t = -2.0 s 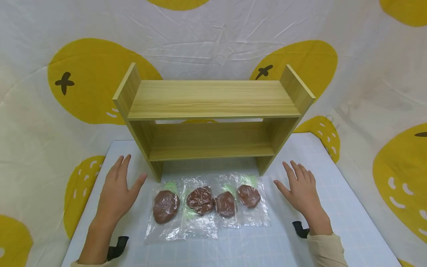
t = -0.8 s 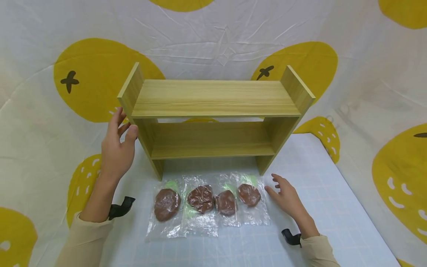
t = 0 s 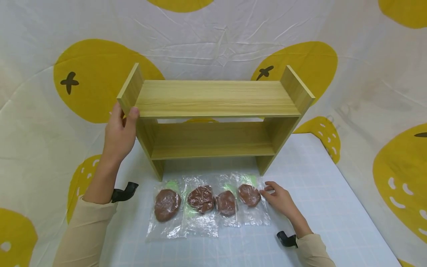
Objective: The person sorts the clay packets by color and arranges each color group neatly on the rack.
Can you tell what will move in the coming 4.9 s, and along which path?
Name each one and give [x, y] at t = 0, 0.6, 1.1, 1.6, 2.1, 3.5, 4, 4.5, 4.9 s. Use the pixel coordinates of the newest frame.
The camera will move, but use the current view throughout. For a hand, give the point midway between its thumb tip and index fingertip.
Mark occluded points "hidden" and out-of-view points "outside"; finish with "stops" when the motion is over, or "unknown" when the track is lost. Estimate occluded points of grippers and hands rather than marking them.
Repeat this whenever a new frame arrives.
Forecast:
brown clay in clear plastic packet: [250, 197] [250, 197] [248, 198] [246, 197] [246, 197] [226, 193] [197, 188] [182, 171] [176, 165]
right hand: [264, 189] [261, 193] [258, 196] [255, 198] [256, 198] [239, 190] [209, 184] [194, 174] [186, 173]

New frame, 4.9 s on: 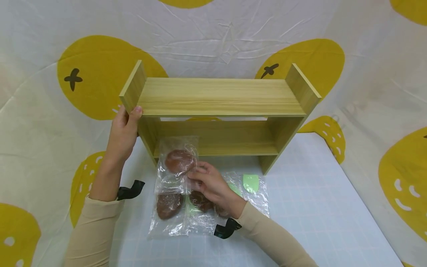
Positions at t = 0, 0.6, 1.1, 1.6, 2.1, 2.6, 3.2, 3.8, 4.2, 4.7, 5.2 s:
brown clay in clear plastic packet: [178, 163] [175, 156] [175, 156] [175, 151] [175, 143] stops
right hand: [188, 171] [185, 165] [178, 184] [176, 178] [179, 167] [180, 166] [190, 174] [219, 176] [236, 180] [249, 192] [245, 202]

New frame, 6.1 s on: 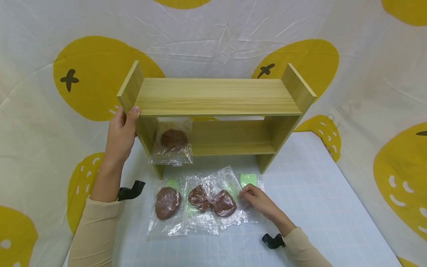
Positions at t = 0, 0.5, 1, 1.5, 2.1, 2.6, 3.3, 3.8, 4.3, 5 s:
brown clay in clear plastic packet: [224, 200] [226, 202] [226, 202] [224, 200] [224, 196] [223, 187] [216, 165] [210, 155] [208, 152] [207, 150]
right hand: [241, 196] [238, 198] [239, 202] [242, 200] [240, 199] [239, 191] [229, 170] [223, 164] [220, 164] [217, 172]

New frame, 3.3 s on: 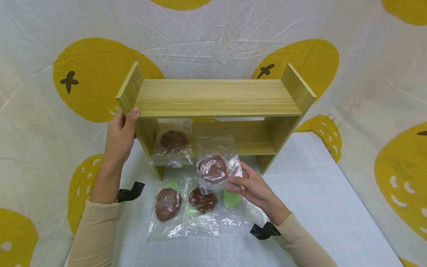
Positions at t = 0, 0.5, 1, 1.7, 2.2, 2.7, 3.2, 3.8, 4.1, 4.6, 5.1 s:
brown clay in clear plastic packet: [216, 166] [210, 156] [208, 153] [207, 151] [205, 145] stops
right hand: [229, 171] [224, 165] [220, 165] [217, 173] [214, 163] [214, 160] [217, 169] [226, 194] [227, 202] [222, 202] [219, 203]

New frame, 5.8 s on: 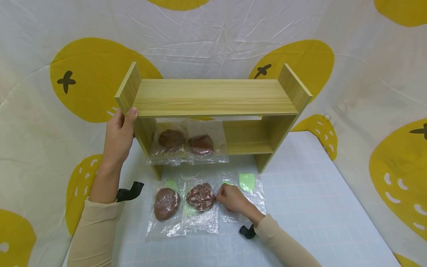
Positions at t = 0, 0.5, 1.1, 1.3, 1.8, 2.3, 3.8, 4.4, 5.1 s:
brown clay in clear plastic packet: [201, 200] [201, 198] [202, 196] [201, 195] [203, 196] [210, 195] [250, 189] [243, 169] [233, 157]
right hand: [218, 199] [218, 194] [215, 193] [213, 197] [214, 198] [221, 196] [266, 188] [259, 170] [246, 160]

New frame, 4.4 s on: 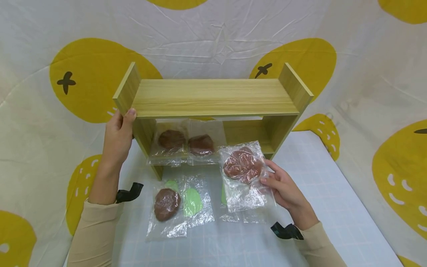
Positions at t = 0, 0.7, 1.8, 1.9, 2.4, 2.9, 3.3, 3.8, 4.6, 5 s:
brown clay in clear plastic packet: [244, 170] [233, 157] [231, 154] [231, 154] [231, 147] [229, 137] stops
right hand: [259, 171] [246, 161] [244, 183] [244, 183] [243, 172] [241, 161] [240, 157] [239, 159] [211, 187] [201, 200]

